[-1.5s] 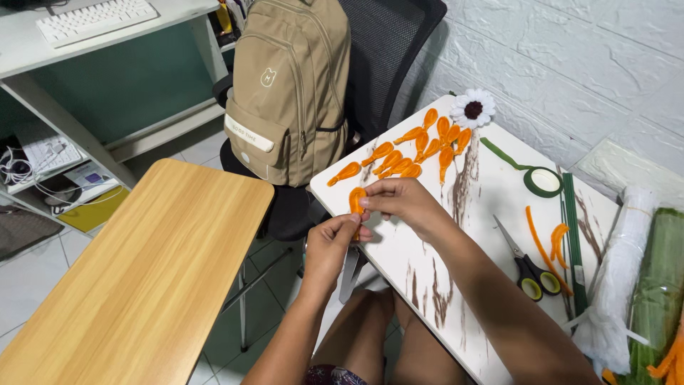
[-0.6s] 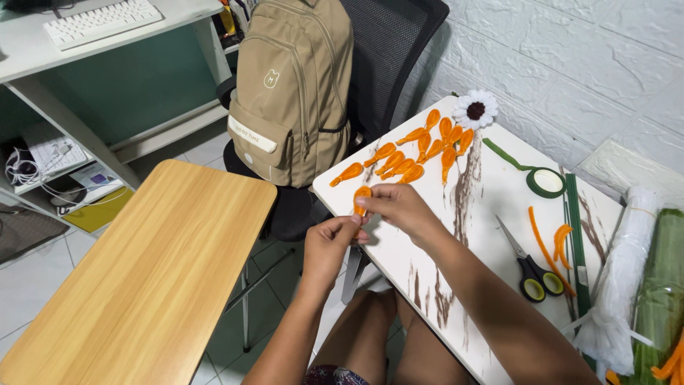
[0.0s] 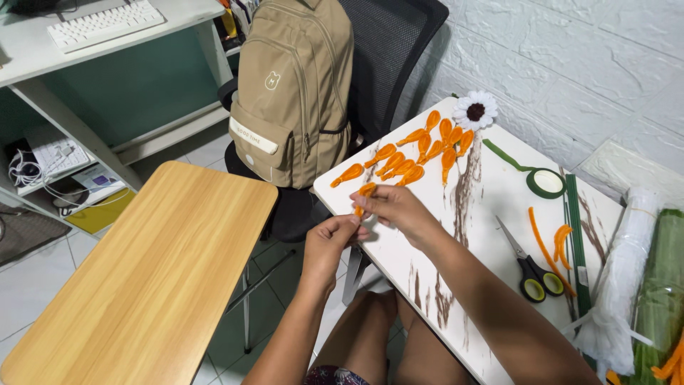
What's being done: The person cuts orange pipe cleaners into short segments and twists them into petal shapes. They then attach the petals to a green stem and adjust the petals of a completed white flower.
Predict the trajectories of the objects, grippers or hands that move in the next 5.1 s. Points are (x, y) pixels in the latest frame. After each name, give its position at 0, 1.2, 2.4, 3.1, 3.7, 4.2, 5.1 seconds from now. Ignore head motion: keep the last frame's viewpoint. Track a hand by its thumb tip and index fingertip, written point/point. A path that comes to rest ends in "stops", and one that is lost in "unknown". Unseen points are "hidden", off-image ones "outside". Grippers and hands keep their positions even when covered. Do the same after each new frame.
orange pipe cleaner petal: (363, 198) (358, 205) (361, 204) (364, 185) stops
left hand: (355, 220)/(362, 218) (351, 223)/(346, 218) (364, 220)/(364, 225) (358, 196)/(355, 190) (337, 202)/(333, 194) (536, 297)/(543, 289) outside
right hand: (362, 199)/(356, 206) (366, 195)/(363, 207) (363, 200)/(361, 195) (374, 180)/(376, 177) (494, 85)/(497, 78) outside outside

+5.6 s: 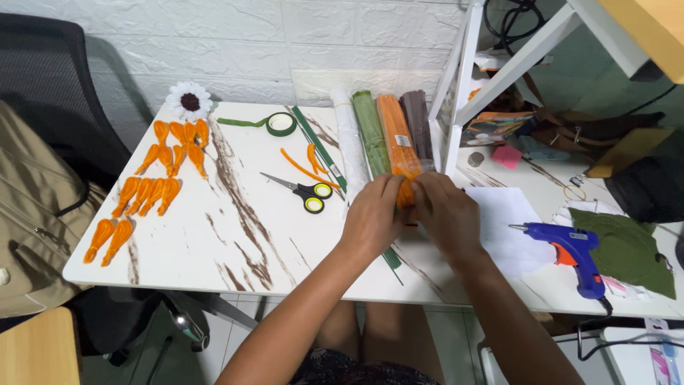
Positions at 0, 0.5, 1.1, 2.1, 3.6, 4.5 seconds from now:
orange pipe cleaner: hidden hidden (317, 294) (161, 293) (237, 293) (144, 288)
left hand: (406, 211)/(400, 178) (399, 208)/(398, 173) (356, 217)/(361, 209) (58, 326)/(58, 305) (184, 272)/(175, 254) (75, 310)/(77, 302)
right hand: (417, 185)/(420, 181) (418, 193)/(419, 188) (346, 380)/(348, 382) (221, 218)/(206, 203) (196, 259)/(198, 252) (207, 261)/(179, 267)

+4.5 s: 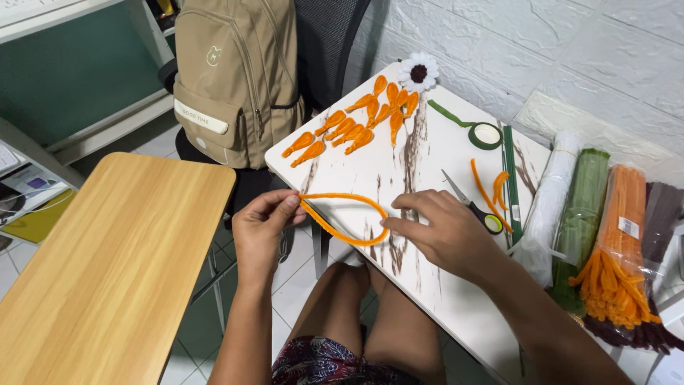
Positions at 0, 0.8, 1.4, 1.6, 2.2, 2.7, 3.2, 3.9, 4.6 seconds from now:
orange pipe cleaner: (345, 218) (343, 223) (347, 218) (348, 213) (346, 209) (352, 210) (372, 217) (349, 214) (350, 179)
black and yellow scissors: (471, 207) (471, 207) (471, 207) (471, 207) (471, 207) (471, 207) (467, 208) (461, 209) (407, 210)
left hand: (293, 198)/(294, 193) (292, 199)/(294, 193) (296, 198)/(300, 192) (293, 197)/(297, 192) (289, 198)/(293, 195) (294, 206)/(293, 194) (374, 222)/(378, 224) (355, 204)/(362, 207) (353, 184)/(359, 182)
right hand: (405, 233)/(386, 224) (388, 253)/(376, 242) (391, 241)/(388, 231) (395, 235)/(392, 221) (399, 226)/(404, 221) (409, 222)/(409, 216) (430, 215)/(430, 194) (473, 235)/(485, 221) (426, 232)/(407, 230)

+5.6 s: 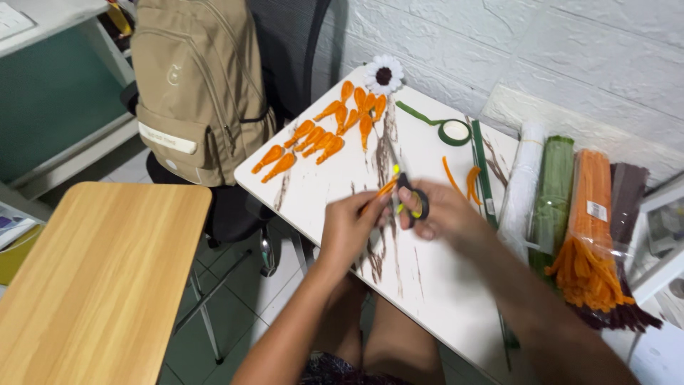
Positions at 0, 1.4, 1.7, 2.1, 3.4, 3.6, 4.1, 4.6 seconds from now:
orange pipe cleaner: (383, 192) (342, 198) (355, 212) (372, 227) (371, 236) (371, 236) (374, 239) (356, 223)
black and yellow scissors: (401, 181) (439, 215) stops
left hand: (384, 201)/(387, 199) (323, 181)/(330, 171) (322, 190)/(317, 175) (350, 216)/(350, 198) (364, 223)/(362, 204) (365, 224)/(363, 204) (361, 218)/(361, 210) (334, 215)/(330, 208)
right hand: (404, 189)/(396, 203) (376, 235)/(371, 227) (392, 203)/(384, 198) (395, 207)/(387, 196) (378, 226)/(371, 217) (378, 227)/(372, 220) (375, 228)/(370, 212) (369, 245)/(367, 229)

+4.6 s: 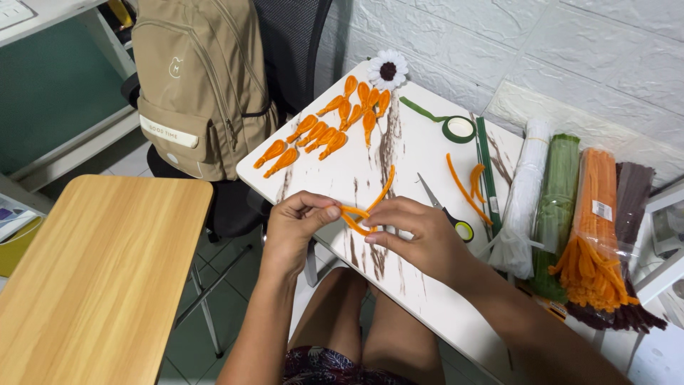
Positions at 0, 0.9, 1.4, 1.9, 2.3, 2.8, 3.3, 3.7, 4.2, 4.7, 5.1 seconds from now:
orange pipe cleaner: (357, 219) (352, 179) stops
orange pipe cleaner segment: (382, 196) (382, 196) (410, 186) (388, 202) (367, 219) (366, 227) (367, 228) (353, 213) (351, 210) (355, 210) (368, 204)
left hand: (335, 211)/(331, 205) (347, 195)/(341, 184) (376, 211)/(373, 208) (346, 214)/(345, 204) (349, 213)/(345, 194) (352, 215)/(350, 198) (355, 214)/(354, 203) (333, 204)/(333, 197) (325, 201)/(327, 197) (325, 201)/(327, 197) (332, 201)/(334, 197)
right hand: (371, 242)/(368, 226) (403, 204)/(404, 183) (404, 193)/(395, 187) (403, 195)/(392, 183) (381, 218)/(373, 197) (372, 230)/(366, 215) (372, 228)/(364, 212) (374, 238)/(363, 226) (378, 234)/(371, 221) (372, 234)/(374, 228) (380, 227)/(382, 219)

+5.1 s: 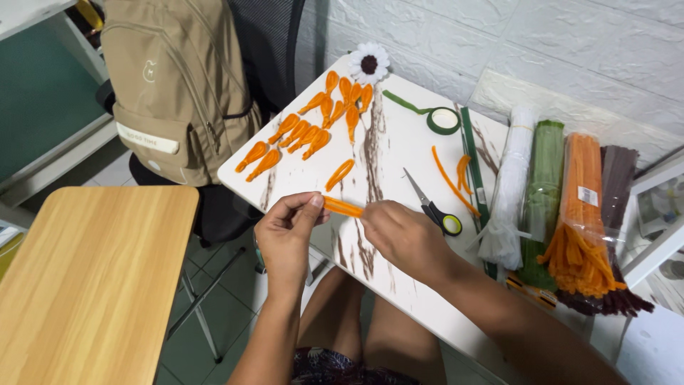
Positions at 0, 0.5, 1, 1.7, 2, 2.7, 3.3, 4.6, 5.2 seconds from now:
orange pipe cleaner: (340, 174) (344, 169) (344, 176) (345, 191) (345, 191) (346, 194) (372, 203) (376, 237) (361, 250)
orange pipe cleaner segment: (343, 207) (381, 174) (371, 182) (371, 187) (369, 193) (366, 196) (398, 175) (397, 201) (402, 208)
left hand: (317, 201)/(319, 197) (344, 175)/(336, 167) (347, 183)/(345, 183) (350, 194)/(346, 191) (349, 194)/(345, 191) (352, 201)/(350, 193) (364, 214)/(362, 208) (381, 232)/(386, 229) (375, 234)/(378, 234)
right hand: (367, 225)/(368, 217) (393, 195)/(396, 188) (387, 201)/(378, 200) (379, 204)/(377, 200) (378, 211)/(378, 207) (382, 211)/(369, 207) (391, 181)/(385, 186) (396, 230)/(393, 215) (398, 232)/(381, 210)

